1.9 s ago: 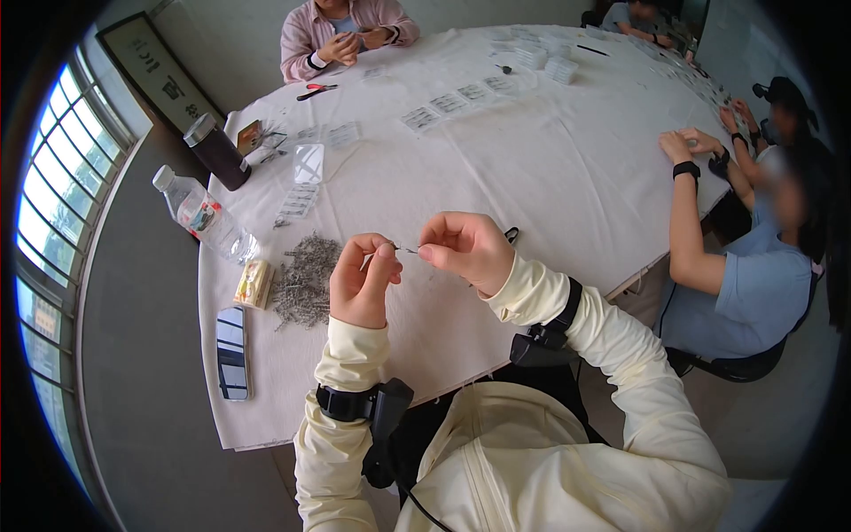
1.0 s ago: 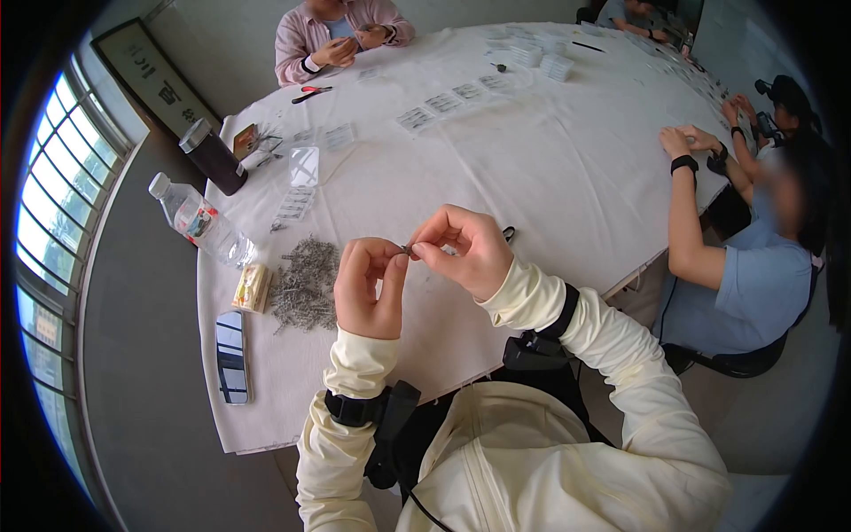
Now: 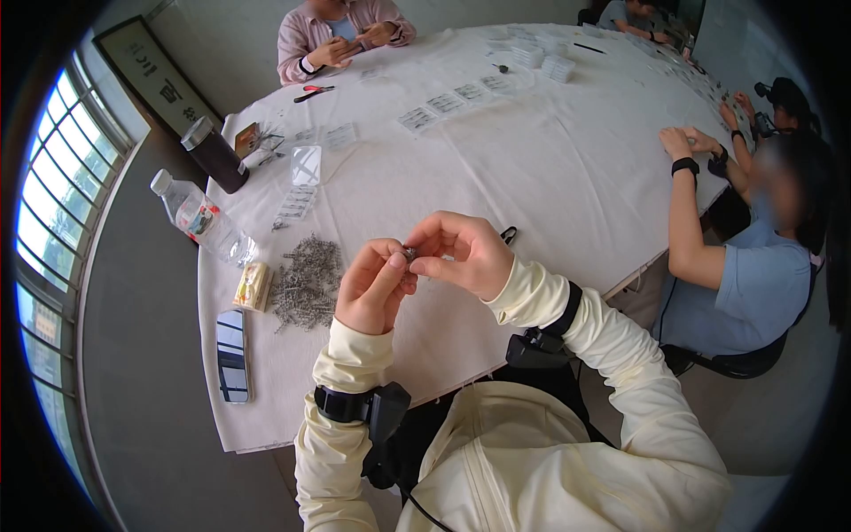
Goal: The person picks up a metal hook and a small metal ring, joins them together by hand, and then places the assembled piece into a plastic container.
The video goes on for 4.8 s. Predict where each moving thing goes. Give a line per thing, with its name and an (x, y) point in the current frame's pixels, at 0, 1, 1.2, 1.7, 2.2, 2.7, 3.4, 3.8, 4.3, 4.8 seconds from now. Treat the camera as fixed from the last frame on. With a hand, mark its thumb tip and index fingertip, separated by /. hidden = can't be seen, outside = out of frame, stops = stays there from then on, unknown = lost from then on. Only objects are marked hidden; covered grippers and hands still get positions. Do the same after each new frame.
thin metal hook: (412, 258) (415, 263) (413, 263) (416, 262) (415, 263) (416, 254) (421, 247) (421, 244) (418, 251) (415, 249)
right hand: (416, 266)/(407, 246) (425, 259)/(416, 250) (426, 254)/(412, 249) (426, 254)/(414, 249) (423, 258)/(413, 251) (421, 254)/(419, 252) (422, 250)/(435, 256) (425, 247)/(444, 252) (426, 253)/(425, 246) (423, 253)/(424, 249)

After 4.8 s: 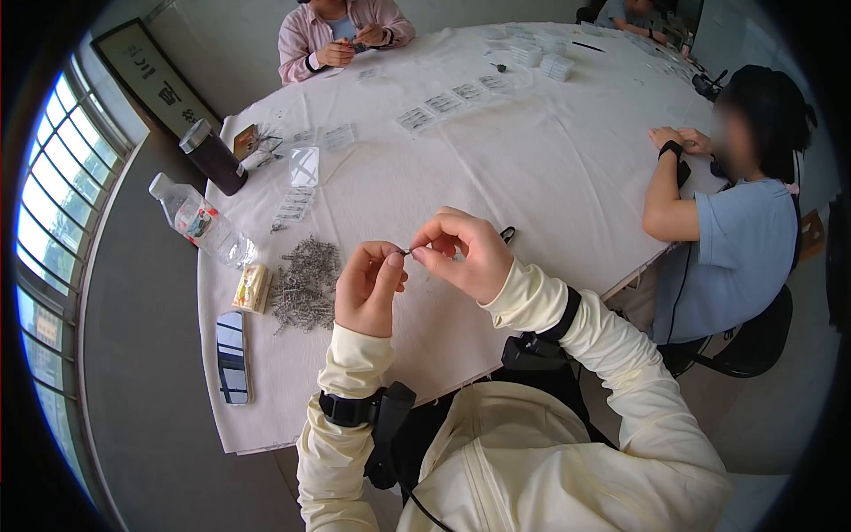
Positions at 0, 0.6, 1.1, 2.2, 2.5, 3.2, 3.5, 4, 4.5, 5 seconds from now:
left hand: (397, 257)/(399, 256) (397, 257)/(403, 250) (404, 261)/(402, 252) (401, 259)/(404, 260) (393, 258)/(396, 260) (398, 263)/(399, 259) (392, 263)/(395, 260) (393, 265)/(397, 250) (392, 264)/(397, 252) (388, 256)/(384, 243)
right hand: (420, 255)/(422, 250) (423, 245)/(425, 241) (420, 256)/(422, 249) (423, 257)/(423, 251) (423, 259)/(421, 254) (421, 260)/(421, 255) (421, 260)/(419, 255) (425, 252)/(424, 247) (434, 241)/(432, 237) (422, 262)/(420, 255)

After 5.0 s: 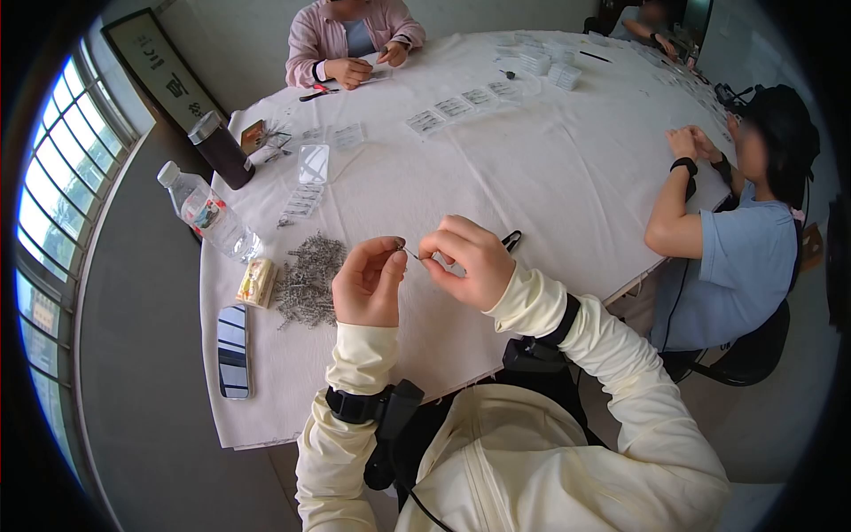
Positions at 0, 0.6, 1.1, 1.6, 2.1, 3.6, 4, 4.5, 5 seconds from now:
thin metal hook: hidden hidden (457, 244) (457, 244) (449, 226) (446, 246) (433, 251) (420, 262) (410, 260)
right hand: (433, 261)/(431, 254) (424, 269)/(427, 254) (456, 215)/(448, 208) (462, 235)/(456, 230) (458, 216)/(458, 212) (444, 235)/(458, 235) (435, 266)/(454, 264) (445, 251)/(453, 245) (416, 255)/(416, 250)

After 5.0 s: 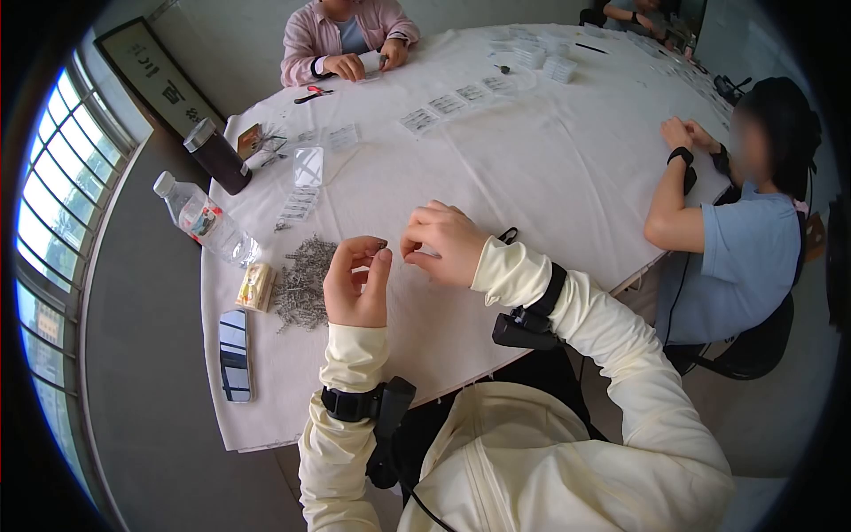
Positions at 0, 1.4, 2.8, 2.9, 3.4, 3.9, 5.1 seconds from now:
small metal ring connector: (382, 245) (403, 252) stops
thin metal hook: (404, 261) (408, 252) (409, 265) (414, 277) (407, 263) stops
left hand: (385, 254)/(380, 246) (402, 262)/(398, 254) (401, 264)/(401, 260) (401, 264)/(401, 261) (399, 261)/(399, 261) (394, 258)/(395, 254) (400, 261)/(399, 258)

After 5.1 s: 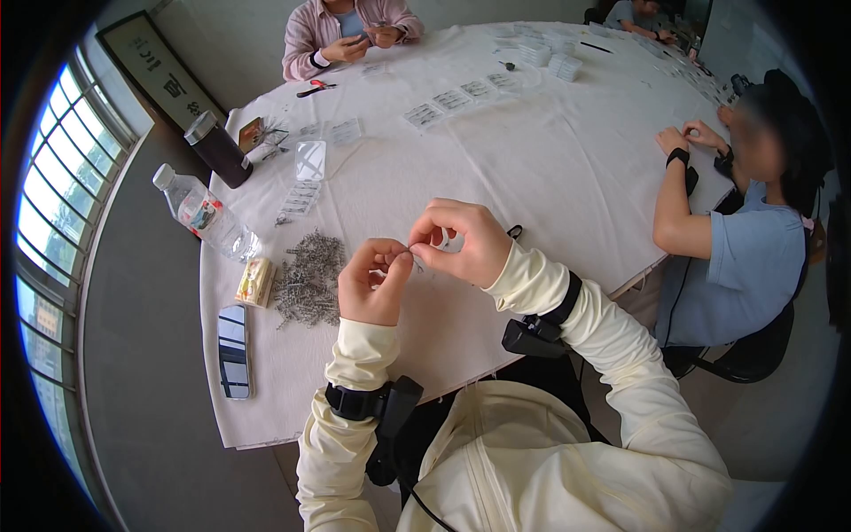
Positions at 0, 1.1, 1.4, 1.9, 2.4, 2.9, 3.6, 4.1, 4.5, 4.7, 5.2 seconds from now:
small metal ring connector: (406, 250) (410, 254) (406, 249) (409, 250) (409, 249) (406, 246) (388, 242) (387, 240) (393, 242) stops
thin metal hook: (415, 261) (421, 269) (415, 261) (416, 259) (415, 258) (414, 258) (396, 255) (399, 251) (401, 242) stops
left hand: (404, 257)/(403, 254) (404, 259)/(408, 258) (402, 256)/(405, 255) (405, 257)/(406, 254) (404, 255)/(404, 254) (402, 252)/(403, 254) (382, 246)/(382, 241) (380, 245)/(381, 240) (385, 246)/(383, 245) (389, 245)/(385, 245) (393, 247)/(389, 247)
right hand: (420, 251)/(421, 243) (424, 240)/(425, 233) (418, 251)/(418, 245) (421, 252)/(421, 247) (420, 254)/(423, 245) (419, 249)/(419, 243) (412, 260)/(400, 265) (409, 250)/(401, 259) (410, 245)/(413, 247) stops

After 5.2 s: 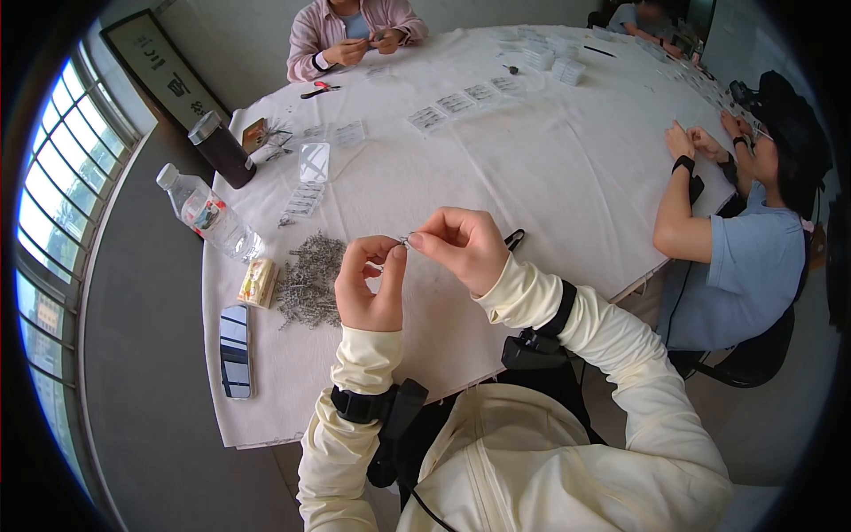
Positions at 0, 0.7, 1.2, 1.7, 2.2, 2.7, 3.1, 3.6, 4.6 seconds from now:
thin metal hook: (407, 239) (410, 246) (411, 244) (409, 249) (411, 249) (414, 251) (403, 276) (399, 266) (411, 250)
left hand: (397, 249)/(393, 249) (399, 249)/(402, 250) (400, 251)/(400, 251) (396, 251)/(396, 251) (397, 254)/(393, 250) (400, 257)/(400, 251) (395, 257)/(401, 256) (380, 253)/(384, 248) (384, 251)/(388, 251)
right hand: (414, 240)/(417, 245) (419, 244)/(417, 245) (424, 244)/(425, 240) (420, 250)/(420, 247) (423, 251)/(423, 248) (422, 253)/(425, 246) (423, 252)/(421, 236) (414, 257)/(402, 274) (421, 246)/(421, 248)

